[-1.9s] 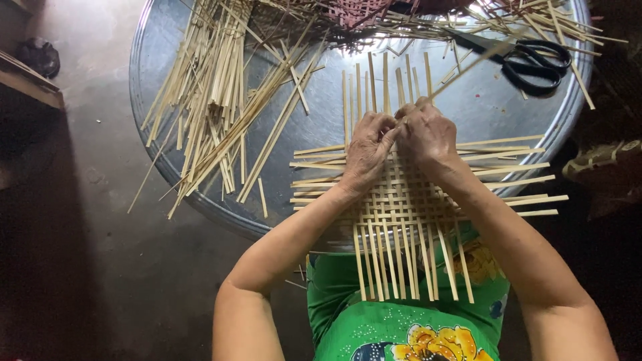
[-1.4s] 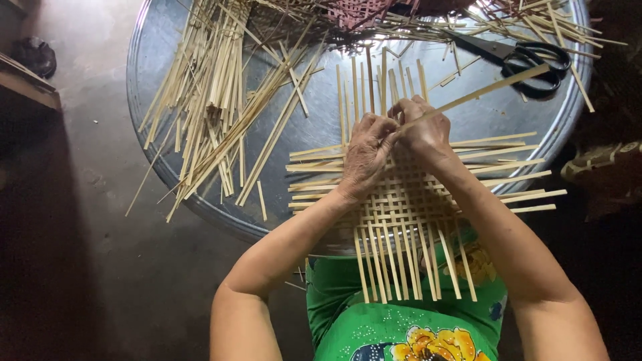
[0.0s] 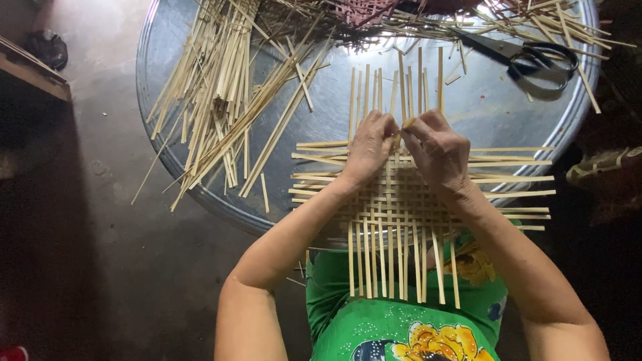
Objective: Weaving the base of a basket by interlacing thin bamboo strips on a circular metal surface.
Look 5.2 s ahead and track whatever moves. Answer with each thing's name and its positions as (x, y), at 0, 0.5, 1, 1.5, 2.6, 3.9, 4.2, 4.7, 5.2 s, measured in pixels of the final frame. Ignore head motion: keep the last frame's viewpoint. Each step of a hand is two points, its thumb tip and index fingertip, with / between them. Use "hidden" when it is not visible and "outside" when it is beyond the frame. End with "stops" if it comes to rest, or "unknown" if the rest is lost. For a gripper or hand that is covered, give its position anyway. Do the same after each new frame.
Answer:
left hand: (396, 137)/(394, 135) (379, 131)/(387, 124) (378, 157)/(382, 143) (377, 147)/(385, 134) (382, 137)/(382, 127) (375, 143)/(386, 131) (374, 149)/(394, 129) (376, 146)/(395, 129) (423, 147)/(431, 136)
right hand: (404, 128)/(404, 130) (398, 152)/(407, 137) (400, 152)/(408, 147) (411, 129)/(410, 118) (525, 119)/(519, 99) (396, 125)/(404, 122) (395, 124)/(407, 123) (404, 118)/(406, 112) (450, 162)/(450, 162)

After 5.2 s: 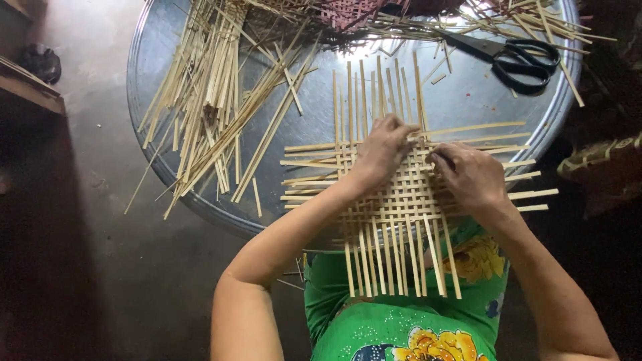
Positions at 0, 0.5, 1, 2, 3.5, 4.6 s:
woven bamboo basket base: (389, 180) (389, 179) (389, 179) (384, 164) stops
left hand: (411, 144)/(418, 132) (417, 140)/(410, 134) (403, 118)/(403, 122) (389, 103)/(389, 109) (383, 102)/(388, 106) (383, 102)/(387, 107)
right hand: (437, 157)/(438, 157) (434, 149)/(427, 149) (422, 137)/(414, 136) (395, 123)/(401, 120) (378, 84)/(379, 75) (384, 117)/(389, 111)

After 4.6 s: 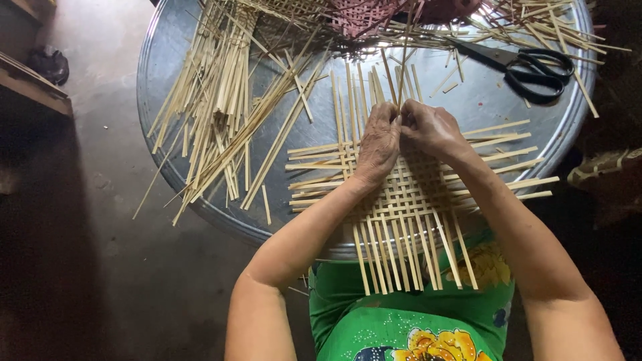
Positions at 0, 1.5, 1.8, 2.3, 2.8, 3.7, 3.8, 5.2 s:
left hand: (397, 113)/(401, 119) (431, 137)/(435, 130) (428, 132)/(426, 128) (418, 126)/(421, 122) (423, 129)/(427, 124) (414, 121)/(417, 122) (413, 120)/(416, 120) (440, 115)/(442, 123)
right hand: (397, 128)/(401, 121) (435, 136)/(439, 137) (442, 132)/(442, 131) (434, 119)/(426, 116) (420, 108)/(423, 96) (418, 132)/(421, 122) (419, 131)/(420, 121) (453, 132)/(449, 126)

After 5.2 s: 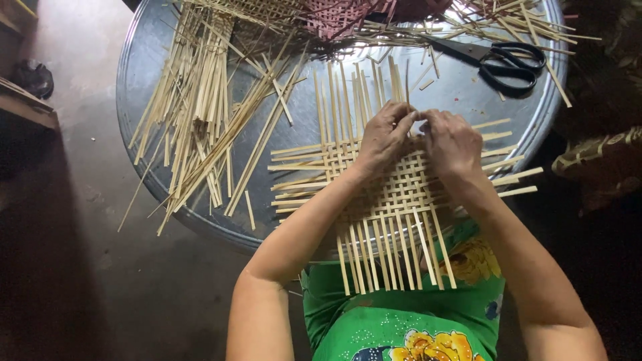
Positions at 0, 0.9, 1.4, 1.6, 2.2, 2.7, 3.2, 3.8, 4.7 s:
left hand: (413, 113)/(416, 120) (404, 109)/(401, 114) (406, 120)/(406, 124) (385, 98)/(393, 95) (389, 114)/(384, 101) (392, 116)/(385, 119) (392, 116)/(385, 120) (372, 131)/(372, 128) (374, 131)/(369, 127)
right hand: (428, 128)/(425, 123) (409, 126)/(411, 120) (411, 118)/(411, 116) (419, 114)/(416, 114) (411, 119)/(407, 96) (396, 124)/(403, 109) (402, 125)/(404, 115) (383, 121)/(387, 121) (380, 85)/(373, 84)

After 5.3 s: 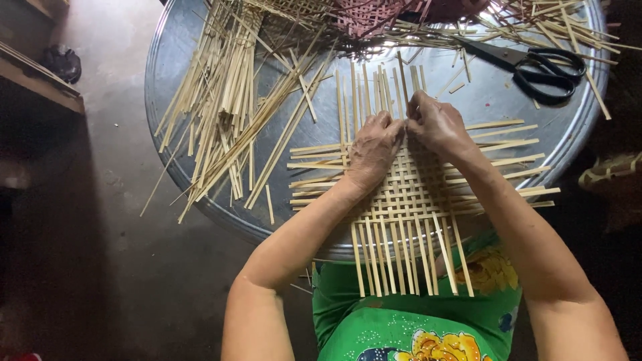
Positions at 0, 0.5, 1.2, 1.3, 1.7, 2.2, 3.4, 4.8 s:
woven bamboo basket base: (398, 178) (396, 178) (395, 180) (395, 180) (394, 181) (394, 183) (394, 189) (399, 162)
left hand: (403, 134)/(398, 135) (399, 130)/(400, 132) (388, 172)/(376, 142) (388, 173)/(377, 143) (386, 169)/(378, 141) (389, 167)/(379, 146) (384, 167)/(377, 154) (393, 139)/(394, 125)
right hand: (407, 123)/(411, 116) (426, 118)/(420, 107) (410, 152)/(415, 141) (408, 152)/(415, 139) (411, 151)/(413, 143) (415, 153)/(416, 145) (391, 163)/(384, 146) (416, 134)/(425, 122)

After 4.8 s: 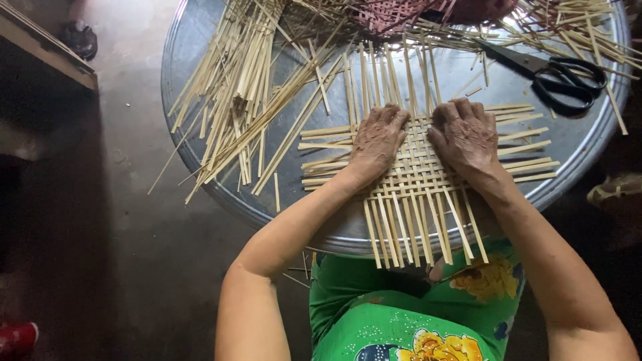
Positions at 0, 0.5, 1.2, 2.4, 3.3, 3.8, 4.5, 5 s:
left hand: (406, 134)/(408, 120) (411, 134)/(425, 118) (410, 119)/(422, 107) (397, 126)/(407, 116) (389, 125)/(395, 109) (390, 131)/(394, 115) (390, 131)/(401, 120) (352, 96)/(366, 87)
right hand: (429, 131)/(440, 119) (440, 117)/(441, 108) (447, 120)/(441, 109) (441, 118)/(433, 117) (405, 61)/(393, 68) (398, 75)/(395, 81) (406, 100)/(407, 98) (406, 106)/(402, 111)

